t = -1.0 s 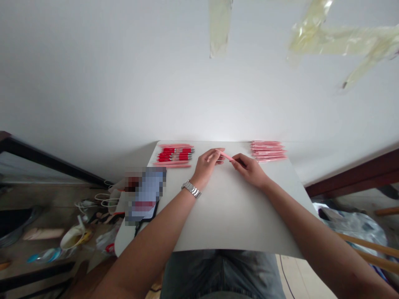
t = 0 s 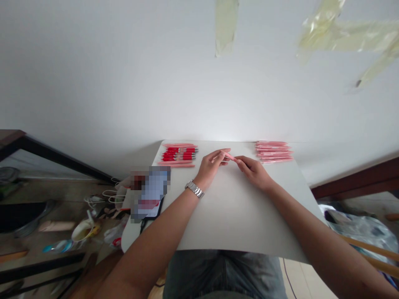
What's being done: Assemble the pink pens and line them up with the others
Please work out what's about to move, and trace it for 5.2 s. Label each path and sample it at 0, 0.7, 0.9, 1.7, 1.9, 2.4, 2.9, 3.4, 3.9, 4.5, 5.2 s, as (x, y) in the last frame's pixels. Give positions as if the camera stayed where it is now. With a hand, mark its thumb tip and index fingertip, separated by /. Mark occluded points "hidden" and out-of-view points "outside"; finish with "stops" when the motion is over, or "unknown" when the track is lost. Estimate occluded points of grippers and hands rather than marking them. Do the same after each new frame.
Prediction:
left hand: (225, 152)/(231, 151) (227, 153)/(232, 154) (227, 153)/(232, 156) (227, 153)/(232, 153) (227, 153)/(232, 153) (227, 153)/(234, 157) (227, 153)/(234, 159) (227, 153)/(234, 159) (226, 154)/(232, 155) stops

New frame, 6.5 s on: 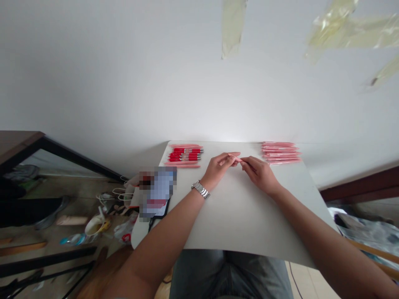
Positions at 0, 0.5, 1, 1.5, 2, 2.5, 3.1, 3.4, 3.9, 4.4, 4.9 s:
left hand: (236, 158)/(242, 160) (235, 158)/(240, 157) (234, 156)/(238, 155) (234, 156)/(238, 155) (234, 156)/(237, 155) (234, 156)/(237, 155) (234, 156)/(237, 155) (234, 156)/(237, 155) (233, 155)/(236, 155) stops

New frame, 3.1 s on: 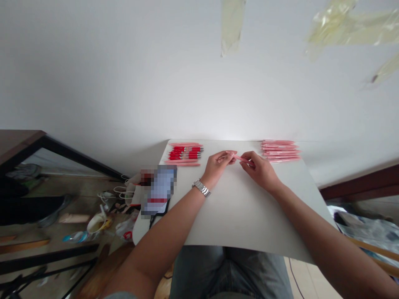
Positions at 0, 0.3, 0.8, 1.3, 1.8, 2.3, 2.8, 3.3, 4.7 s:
short pink pen front section: (235, 156) (236, 155) (237, 156) (235, 156) (233, 154) (230, 152) (221, 150) (221, 153) (220, 158)
left hand: (234, 154)/(237, 153) (234, 154)/(237, 153) (232, 153)/(236, 153) (233, 153)/(236, 153) (230, 151)/(234, 151) (226, 149)/(230, 149) (217, 145)/(221, 147) (221, 147)/(221, 152) (223, 160)/(224, 154)

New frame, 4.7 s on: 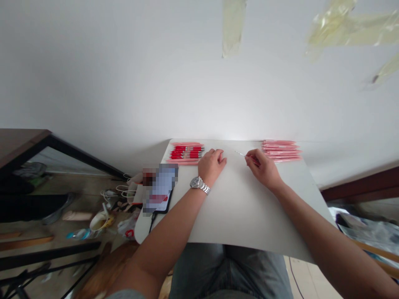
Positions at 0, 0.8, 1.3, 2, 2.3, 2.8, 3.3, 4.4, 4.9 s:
small metal pen spring: hidden hidden hidden (232, 154) (232, 154) (225, 149) (217, 150) hidden hidden
left hand: (224, 159)/(224, 154) (225, 158)/(224, 152) (230, 153)/(230, 149) (233, 156)/(234, 155) (232, 156)/(233, 155) (226, 150)/(223, 151) (220, 151)/(220, 149) (215, 157)/(219, 154) (216, 157)/(219, 153)

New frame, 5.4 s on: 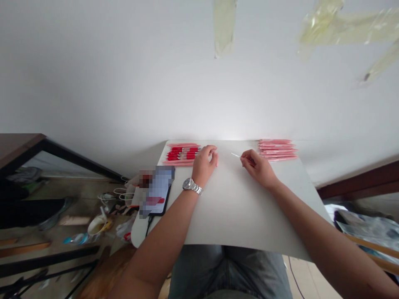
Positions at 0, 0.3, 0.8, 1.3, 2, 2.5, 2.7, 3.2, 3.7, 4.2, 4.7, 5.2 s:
thin white pen refill: (235, 154) (236, 154) (234, 156) (231, 160) (218, 152) (209, 149) (211, 150) (213, 154) (213, 154) (212, 155) hidden hidden
left hand: (214, 154)/(217, 150) (223, 154)/(225, 150) (234, 162)/(235, 157) (236, 163)/(236, 162) (212, 146)/(212, 150) (209, 151)/(211, 148) (210, 154)/(211, 149) (215, 156)/(215, 153) (216, 156)/(215, 154) (214, 154)/(215, 152) (223, 157)/(226, 153) (231, 164)/(233, 159)

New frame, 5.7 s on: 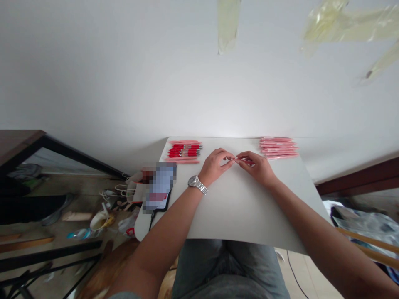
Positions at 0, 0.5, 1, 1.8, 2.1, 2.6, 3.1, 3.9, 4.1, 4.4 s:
pink pen barrel: (239, 159) (238, 154) (237, 154) (237, 154) (236, 155) (237, 154) stops
left hand: (233, 160)/(235, 160) (227, 154)/(228, 153) (226, 154)/(228, 152) (216, 148)/(218, 145) (215, 148)/(218, 145) (216, 148)/(218, 146) (216, 148)/(219, 146) (226, 152)/(227, 152) (220, 149)/(222, 149) (218, 148)/(220, 149)
right hand: (238, 161)/(238, 159) (243, 157)/(243, 152) (244, 157)/(241, 153) (245, 156)/(242, 153) (245, 155)/(242, 153) (245, 155)/(242, 152) (245, 155)/(242, 153) (243, 155)/(241, 153) (245, 154)/(243, 152) (247, 154)/(244, 152)

